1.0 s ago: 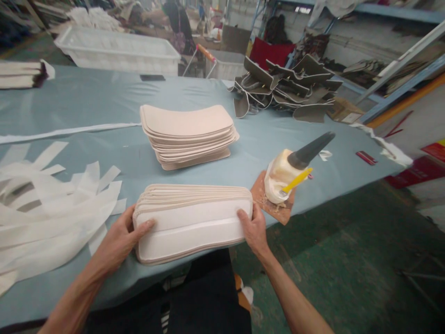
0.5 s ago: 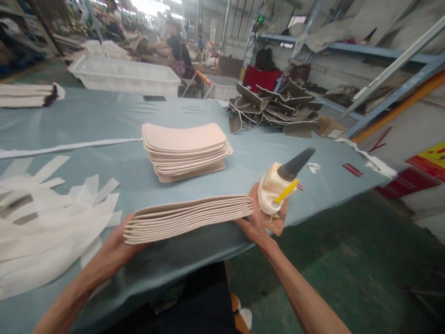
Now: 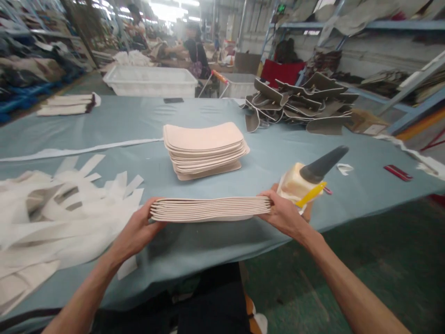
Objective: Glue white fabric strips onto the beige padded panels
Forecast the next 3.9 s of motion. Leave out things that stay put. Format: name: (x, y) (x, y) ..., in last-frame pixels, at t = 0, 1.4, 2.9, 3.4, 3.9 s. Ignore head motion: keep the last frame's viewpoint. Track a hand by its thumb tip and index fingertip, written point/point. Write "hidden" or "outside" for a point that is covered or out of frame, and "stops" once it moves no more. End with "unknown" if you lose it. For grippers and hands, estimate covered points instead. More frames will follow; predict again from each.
small stack of beige padded panels: (211, 209) (221, 209) (208, 208) (210, 208) (213, 208)
beige panel with white padding: (211, 219) (222, 194) (208, 192) (211, 194) (214, 196)
left hand: (170, 216)/(169, 206) (170, 260)/(173, 235) (177, 198)/(174, 192) unknown
right hand: (257, 210)/(257, 199) (239, 217)/(240, 201) (250, 192)/(254, 184) (301, 212)/(297, 213) (265, 203)/(267, 201)

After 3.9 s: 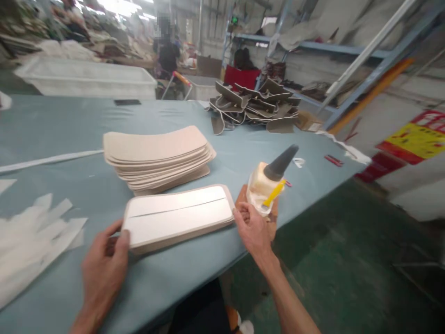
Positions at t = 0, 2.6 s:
small stack of beige padded panels: (179, 226) (148, 243)
beige panel with white padding: (179, 212) (149, 230)
left hand: (122, 235)/(119, 225) (85, 252)/(80, 240)
right hand: (233, 211)/(236, 207) (261, 192)/(267, 201)

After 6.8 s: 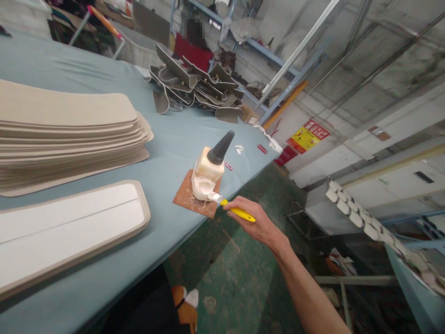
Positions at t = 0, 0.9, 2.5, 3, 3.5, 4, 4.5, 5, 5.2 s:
yellow-handled glue brush: (232, 208) (215, 212) hidden (120, 194) (139, 186) outside (102, 208) (142, 198) (130, 209)
right hand: (228, 214)/(222, 211) (208, 211)/(204, 209) unknown

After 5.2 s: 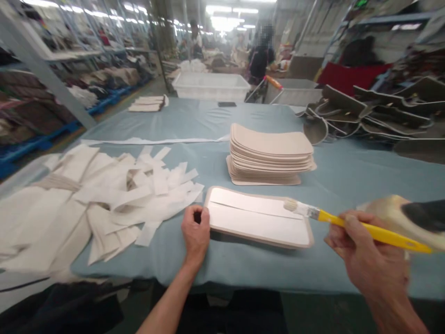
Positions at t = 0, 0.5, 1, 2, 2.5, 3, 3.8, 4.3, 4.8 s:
yellow-handled glue brush: (348, 225) (319, 234) (287, 244) (235, 198) (288, 197) (235, 196) (232, 193) stops
white fabric strip: hidden hidden hidden (202, 203) (257, 222) (248, 234) (251, 231) (251, 229) (250, 228)
left hand: (203, 209)/(203, 213) (148, 224)/(147, 222) (121, 197)/(120, 198) (209, 208)/(202, 207) (236, 250)/(235, 249) (205, 217)/(203, 213) (206, 216)/(205, 212) (204, 204)/(204, 200) (213, 195)/(205, 194)

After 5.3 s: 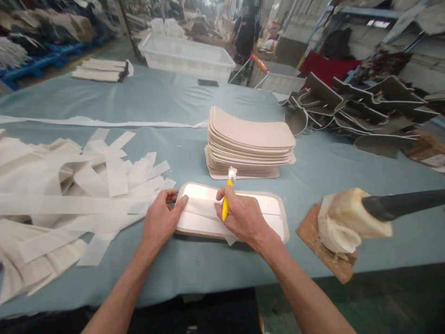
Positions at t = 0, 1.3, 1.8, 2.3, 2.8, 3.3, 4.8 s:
yellow-handled glue brush: (227, 195) (291, 195) (301, 194) (318, 203) (270, 221) (250, 221) (308, 235)
white fabric strip: (220, 216) (223, 205) (219, 206) (225, 208) (232, 209) stops
right hand: (221, 205)/(219, 199) (275, 200)/(277, 197) (282, 198)/(285, 197) (296, 206)/(296, 204) (252, 229)/(251, 226) (242, 229)/(238, 223) (287, 232)/(288, 228)

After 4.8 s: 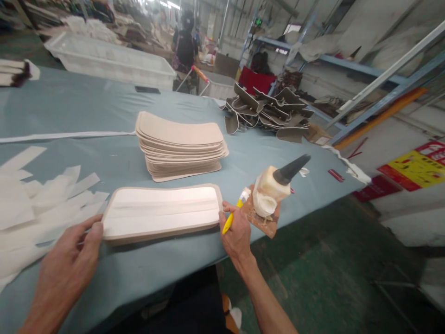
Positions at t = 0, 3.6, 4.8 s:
small stack of beige padded panels: (163, 222) (185, 192) (184, 191)
beige panel with white padding: (163, 210) (120, 264) (120, 264)
yellow-handled glue brush: (235, 212) (216, 195) (235, 187)
white fabric strip: (163, 208) (122, 260) (122, 260)
left hand: (101, 224)/(104, 221) (100, 276)/(88, 253) (152, 185)/(149, 187)
right hand: (220, 214)/(221, 211) (201, 206)/(205, 199) (219, 189)/(226, 184)

